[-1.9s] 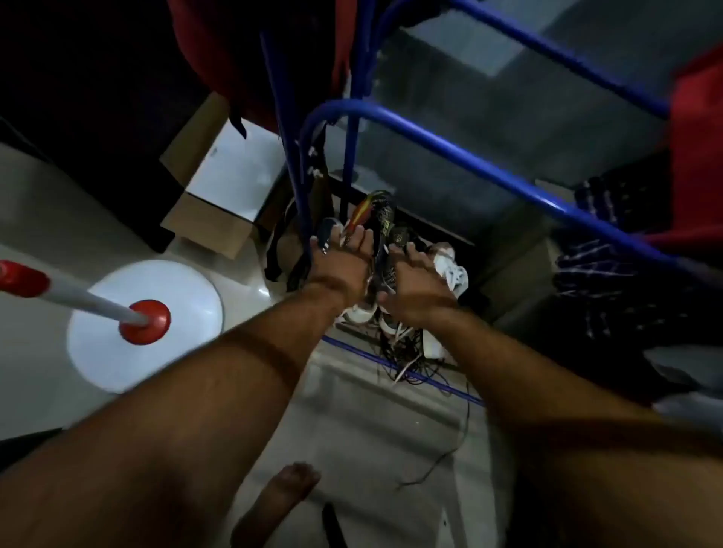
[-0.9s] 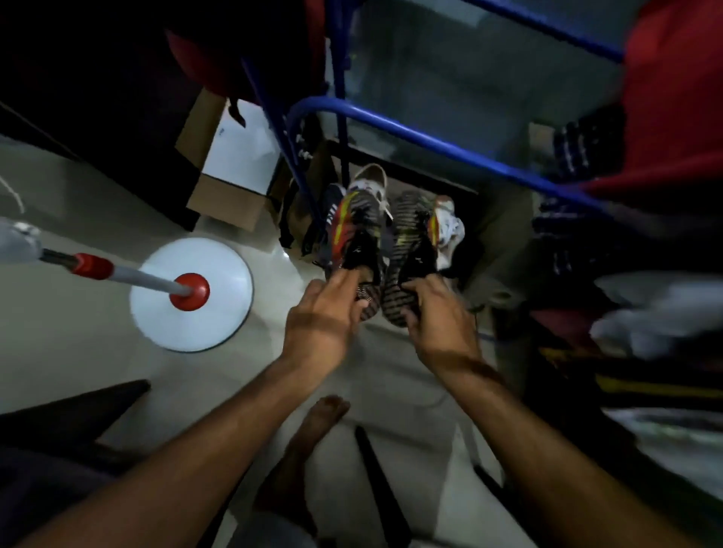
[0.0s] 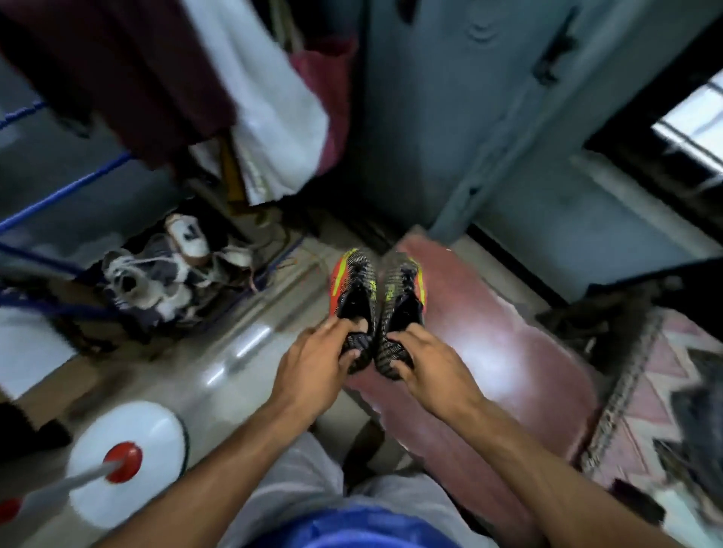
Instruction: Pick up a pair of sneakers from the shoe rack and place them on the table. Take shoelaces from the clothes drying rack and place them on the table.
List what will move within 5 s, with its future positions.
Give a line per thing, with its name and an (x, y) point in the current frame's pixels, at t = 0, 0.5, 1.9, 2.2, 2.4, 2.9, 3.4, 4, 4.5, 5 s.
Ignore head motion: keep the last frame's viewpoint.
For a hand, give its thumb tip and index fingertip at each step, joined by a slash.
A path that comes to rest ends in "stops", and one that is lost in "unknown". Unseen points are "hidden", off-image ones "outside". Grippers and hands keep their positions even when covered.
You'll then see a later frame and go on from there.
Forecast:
black patterned sneaker with orange and yellow side: (354, 305) (473, 362) hidden hidden hidden hidden hidden hidden hidden (445, 354)
black patterned sneaker with orange and yellow side: (401, 310) (499, 386) hidden hidden hidden hidden hidden hidden hidden (461, 382)
bundle of black shoelaces: hidden hidden (91, 83) (91, 83) (91, 83) (91, 83) (91, 83) (52, 79) (36, 4) (379, 214)
left hand: (357, 349)/(359, 325) (454, 404)/(456, 387) outside outside outside outside outside outside outside (388, 159)/(392, 162)
right hand: (394, 361)/(386, 332) (487, 433)/(478, 409) outside outside outside outside (14, 122)/(24, 67) outside outside (407, 180)/(359, 179)

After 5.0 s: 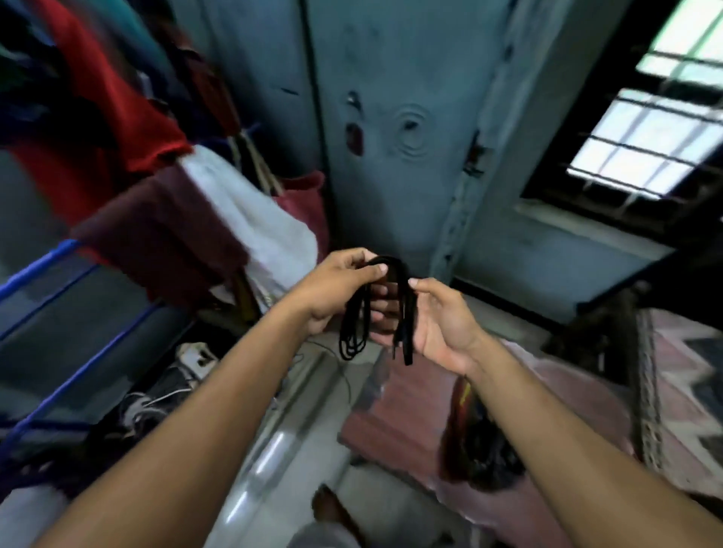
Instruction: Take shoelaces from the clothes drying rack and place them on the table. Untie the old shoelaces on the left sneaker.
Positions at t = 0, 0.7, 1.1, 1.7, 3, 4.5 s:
black patterned sneaker with orange and yellow side: (465, 427) (465, 427) (465, 427) (470, 418) (446, 512) outside
black patterned sneaker with orange and yellow side: (495, 443) (495, 443) (495, 443) (498, 428) (489, 493) (407, 524)
bundle of black shoelaces: (378, 303) (552, 453) (578, 445) (577, 458) stops
left hand: (384, 271)/(388, 272) (624, 416)/(625, 437) (581, 424)/(575, 421) (461, 403)/(466, 390) (426, 492)/(431, 467) outside/(436, 499)
right hand: (404, 283)/(367, 290) (602, 457)/(597, 443) (610, 429)/(618, 439) (531, 459)/(531, 438) (504, 547)/(512, 517) outside/(488, 520)

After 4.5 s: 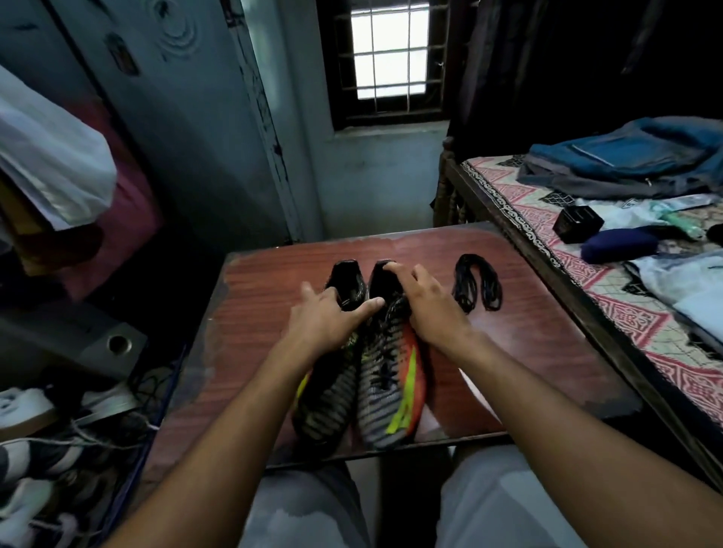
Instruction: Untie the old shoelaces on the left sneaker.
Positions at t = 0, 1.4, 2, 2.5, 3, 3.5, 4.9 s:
black patterned sneaker with orange and yellow side: (391, 359) (412, 306) stops
black patterned sneaker with orange and yellow side: (331, 364) (368, 332) (342, 329) (345, 328) (347, 327) (347, 330) (337, 320)
old black sneaker lace: hidden (361, 302) (335, 288) (310, 290) (282, 273) (338, 296) (349, 262)
left hand: (381, 301)/(338, 298) (350, 291)/(352, 280) (315, 296)/(303, 304) (269, 281)/(274, 299) (236, 259)/(260, 270) (327, 303)/(303, 266) (314, 292)/(311, 273)
right hand: (412, 303)/(387, 264) (371, 287)/(365, 271) (344, 285)/(349, 286) (347, 285)/(352, 287) (352, 277)/(358, 303) (361, 284)/(355, 289) (366, 249)/(367, 255)

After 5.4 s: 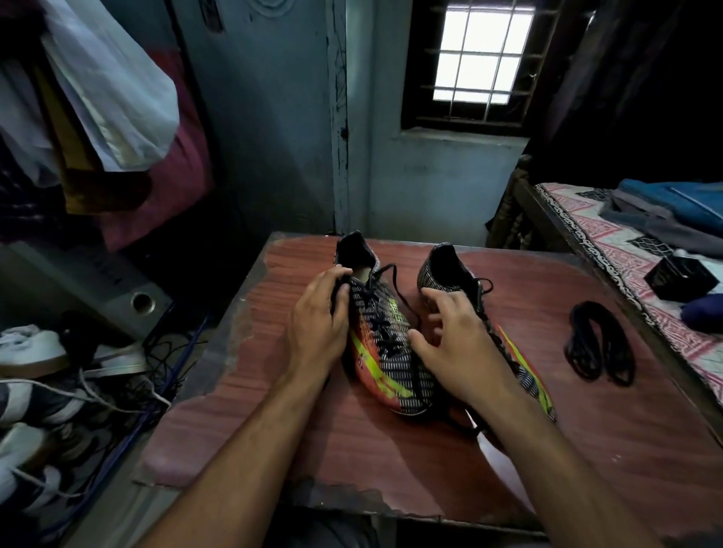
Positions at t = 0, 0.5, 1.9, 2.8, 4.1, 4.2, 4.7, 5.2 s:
old black sneaker lace: (386, 303) (386, 303) (377, 299) (388, 298) (380, 297) (386, 299) (401, 290) (393, 307)
left hand: (342, 287)/(347, 272) (354, 291)/(354, 268) (367, 304)/(361, 300) (375, 302)/(378, 285) (370, 300)/(372, 292) (380, 309)/(388, 292) (377, 303)/(384, 286) (375, 308)/(378, 302)
right hand: (406, 330)/(418, 290) (397, 347)/(414, 361) (383, 305)/(376, 289) (397, 297)/(396, 303) (378, 313)/(379, 287) (379, 314)/(379, 293) (409, 290)/(409, 289) (381, 301)/(381, 291)

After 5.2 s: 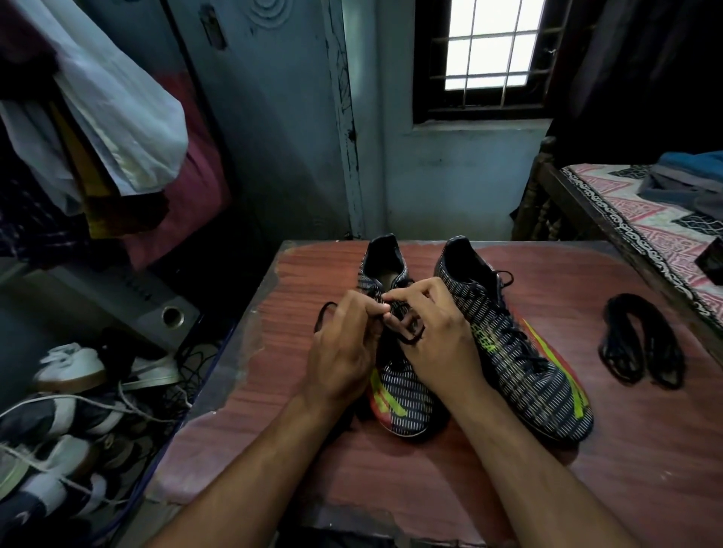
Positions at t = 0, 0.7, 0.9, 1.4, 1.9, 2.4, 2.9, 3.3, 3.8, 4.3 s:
old black sneaker lace: (398, 314) (409, 310) (401, 322) (411, 319) (403, 321) (418, 319) (420, 327) (414, 323) (414, 323) (417, 318)
left hand: (379, 316)/(383, 309) (382, 308)/(384, 305) (384, 319)/(387, 309) (386, 312)/(393, 293) (387, 318)/(393, 292) (388, 312)/(387, 306) (381, 312)/(384, 301) (383, 313)/(387, 303) (369, 306)/(372, 304) (379, 315)/(389, 275)
right hand: (384, 309)/(387, 298) (397, 305)/(406, 291) (387, 316)/(386, 300) (413, 297)/(402, 294) (396, 307)/(394, 310) (388, 321)/(385, 303) (388, 311)/(391, 311) (385, 312)/(383, 305) (390, 315)/(397, 299) (408, 296)/(410, 292)

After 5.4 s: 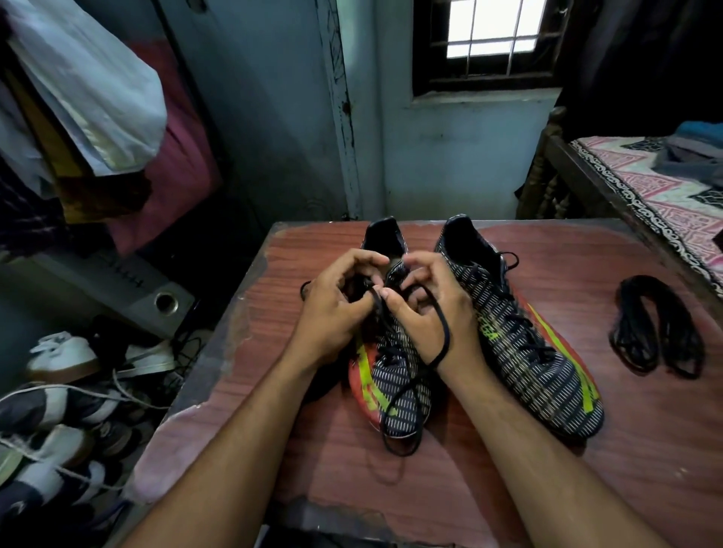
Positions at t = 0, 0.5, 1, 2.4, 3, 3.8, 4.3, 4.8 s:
black patterned sneaker with orange and yellow side: (389, 334) (392, 335) (388, 333) (390, 338) (364, 319) (371, 328) stops
old black sneaker lace: (404, 303) (402, 298) (394, 308) (397, 288) (373, 311) (373, 294) (362, 285) (376, 288)
left hand: (379, 289)/(386, 265) (388, 289)/(381, 277) (358, 278)/(367, 269) (375, 257)/(389, 222) (353, 280)/(350, 276) (362, 305)/(350, 307) (358, 283)/(353, 279) (366, 297)/(372, 273)
right hand: (385, 289)/(399, 264) (400, 288)/(399, 275) (411, 281)/(411, 262) (397, 291)/(404, 261) (382, 327)/(389, 327) (389, 317)/(394, 297) (371, 280)/(376, 275) (389, 286)/(390, 283)

